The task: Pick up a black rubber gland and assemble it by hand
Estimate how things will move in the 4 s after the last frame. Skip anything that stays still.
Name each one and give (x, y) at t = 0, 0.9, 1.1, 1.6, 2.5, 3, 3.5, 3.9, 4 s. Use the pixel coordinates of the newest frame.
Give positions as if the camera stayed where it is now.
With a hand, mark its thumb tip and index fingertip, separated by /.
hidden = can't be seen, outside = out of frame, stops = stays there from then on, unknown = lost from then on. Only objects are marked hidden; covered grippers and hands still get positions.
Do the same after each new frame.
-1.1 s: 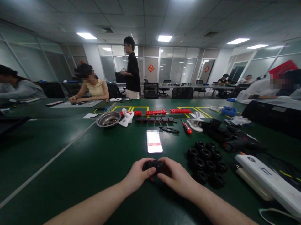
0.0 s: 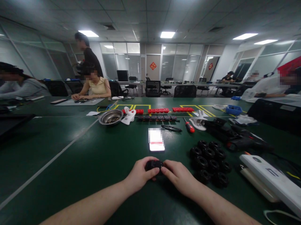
right hand: (161, 167)/(165, 174) (160, 175)/(158, 165) (160, 176)/(159, 164) (161, 175)/(159, 165) (161, 170)/(162, 167) (161, 173)/(160, 168) (161, 167)/(164, 175) (161, 173)/(160, 166) (161, 170)/(161, 169)

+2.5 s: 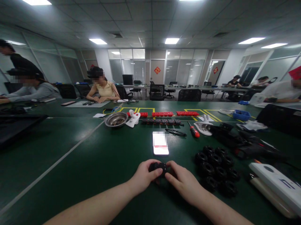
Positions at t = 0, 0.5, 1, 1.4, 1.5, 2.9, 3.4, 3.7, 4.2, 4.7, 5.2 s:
right hand: (165, 174)/(166, 172) (165, 177)/(164, 172) (165, 171)/(169, 179) (165, 177)/(164, 170) (165, 174)/(166, 173) (165, 174)/(168, 178) (167, 176)/(165, 164) (166, 175)/(167, 173) (166, 173)/(170, 179) (166, 179)/(163, 168) (166, 176)/(163, 166)

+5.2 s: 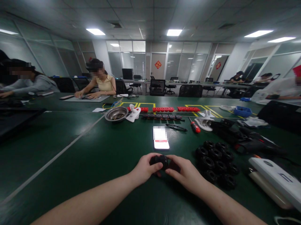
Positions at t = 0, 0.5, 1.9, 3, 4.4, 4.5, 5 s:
right hand: (167, 169)/(164, 160) (168, 164)/(169, 166) (168, 162)/(168, 166) (165, 173)/(165, 161) (167, 169)/(163, 160) stops

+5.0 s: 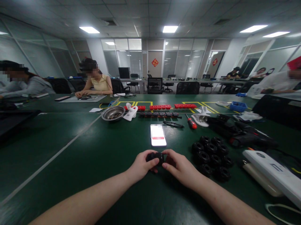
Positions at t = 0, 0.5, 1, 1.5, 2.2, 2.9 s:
right hand: (164, 164)/(162, 157) (164, 161)/(165, 164) (164, 158)/(164, 161) (164, 167)/(161, 157) (164, 165)/(162, 158) (164, 164)/(163, 161)

